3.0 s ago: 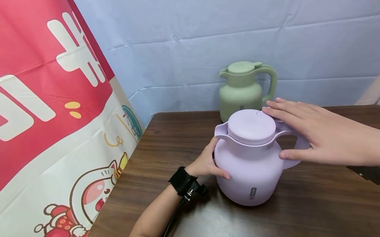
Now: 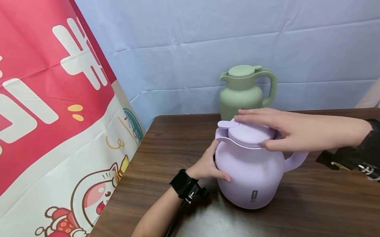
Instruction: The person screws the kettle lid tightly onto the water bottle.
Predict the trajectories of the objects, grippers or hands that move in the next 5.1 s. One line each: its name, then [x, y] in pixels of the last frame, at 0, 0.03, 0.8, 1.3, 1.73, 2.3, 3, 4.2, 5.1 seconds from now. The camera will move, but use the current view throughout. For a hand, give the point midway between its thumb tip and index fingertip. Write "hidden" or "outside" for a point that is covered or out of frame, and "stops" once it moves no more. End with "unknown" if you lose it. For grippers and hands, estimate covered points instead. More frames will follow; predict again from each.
left hand: [234, 153] [234, 153] [235, 154] [235, 154] [235, 154] [234, 153] [236, 156] [237, 157] [235, 170]
right hand: [249, 131] [249, 132] [249, 135] [252, 130] [255, 130] [263, 124] [272, 136] [270, 135] [297, 164]

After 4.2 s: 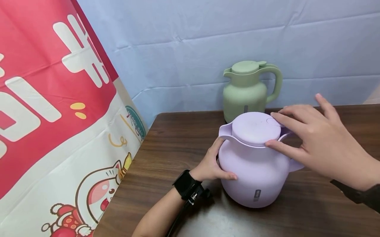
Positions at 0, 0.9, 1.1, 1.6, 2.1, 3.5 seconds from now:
purple thermos kettle: [254, 163] [256, 165] [256, 165] [263, 157] [281, 143] [320, 115]
purple and white kettle lid: [256, 128] [256, 129] [257, 129] [266, 120] [285, 105] [330, 77]
left hand: [240, 156] [239, 169] [242, 183] [246, 179] [266, 166] [308, 134]
right hand: [275, 134] [303, 164] [288, 183] [282, 178] [295, 158] [321, 123]

